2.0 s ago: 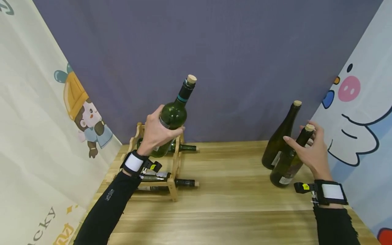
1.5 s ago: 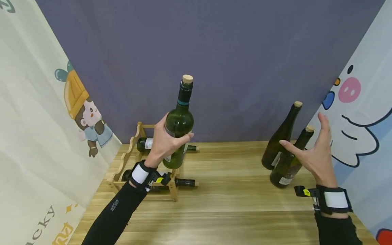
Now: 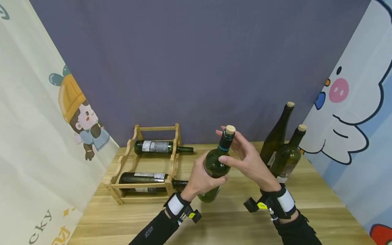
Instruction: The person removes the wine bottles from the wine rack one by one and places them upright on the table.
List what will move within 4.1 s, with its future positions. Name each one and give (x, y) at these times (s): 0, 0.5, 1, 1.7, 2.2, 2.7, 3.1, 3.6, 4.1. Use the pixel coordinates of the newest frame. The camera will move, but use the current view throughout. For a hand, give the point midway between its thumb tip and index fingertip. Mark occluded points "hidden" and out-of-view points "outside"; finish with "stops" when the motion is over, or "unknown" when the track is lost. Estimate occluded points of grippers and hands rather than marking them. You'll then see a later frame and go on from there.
green wine bottle with teal neck band: (217, 165) (224, 172) (225, 174) (231, 167) (240, 163) (251, 158) (254, 155) stops
left hand: (228, 166) (233, 172) (237, 176) (223, 172) (199, 170) (175, 178) (171, 187) stops
right hand: (225, 142) (220, 153) (226, 153) (232, 146) (242, 140) (253, 135) (257, 129) stops

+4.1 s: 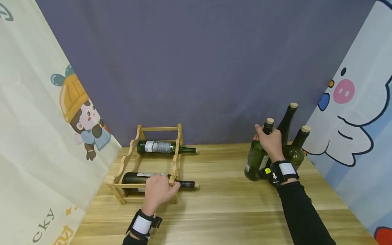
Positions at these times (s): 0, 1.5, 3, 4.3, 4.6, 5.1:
right hand: (260, 130) (270, 130) (203, 165) (184, 187) (183, 190) (181, 190)

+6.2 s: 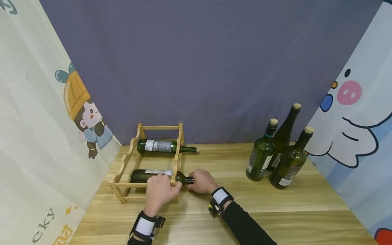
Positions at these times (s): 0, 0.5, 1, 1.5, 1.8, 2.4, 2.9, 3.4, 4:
olive wine bottle with black neck: (162, 177) (171, 177) (181, 178) (190, 178) (196, 179) (207, 178) (216, 176) (220, 173) (221, 172)
left hand: (174, 188) (173, 188) (173, 188) (174, 188) (174, 188) (174, 188) (174, 189) (180, 183) (184, 170)
right hand: (191, 187) (200, 187) (210, 187) (219, 187) (224, 188) (236, 188) (246, 187) (251, 183) (254, 184)

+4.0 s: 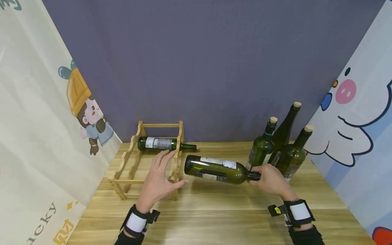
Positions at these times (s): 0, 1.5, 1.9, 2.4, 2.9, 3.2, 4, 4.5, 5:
olive wine bottle with black neck: (220, 170) (223, 178) (224, 177) (226, 170) (227, 169) (228, 168) (227, 172) stops
left hand: (183, 168) (212, 181) (211, 180) (211, 177) (218, 181) (225, 183) (231, 184) (230, 183) (227, 183)
right hand: (253, 182) (250, 186) (250, 184) (258, 160) (263, 151) (259, 151) (223, 151) (216, 171) (219, 170)

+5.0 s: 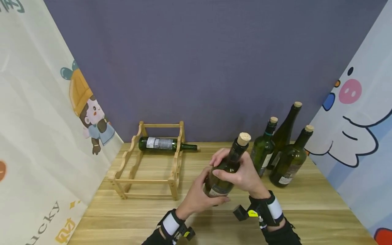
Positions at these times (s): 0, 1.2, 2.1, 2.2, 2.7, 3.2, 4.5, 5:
olive wine bottle with black neck: (224, 173) (265, 167) (284, 176) (284, 176) (282, 179) stops
left hand: (226, 183) (186, 174) (173, 184) stops
right hand: (217, 170) (260, 158) (280, 161) (280, 162) (279, 163) (277, 164) (304, 158) (294, 158)

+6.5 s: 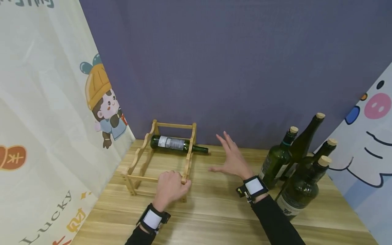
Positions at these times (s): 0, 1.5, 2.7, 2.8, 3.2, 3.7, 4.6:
green wine bottle with bare neck: (176, 144) (175, 144) (177, 141) (178, 141) (182, 143) (195, 143) (209, 148)
right hand: (214, 153) (196, 151) (198, 149) (199, 148) (204, 149) (215, 150) (234, 163)

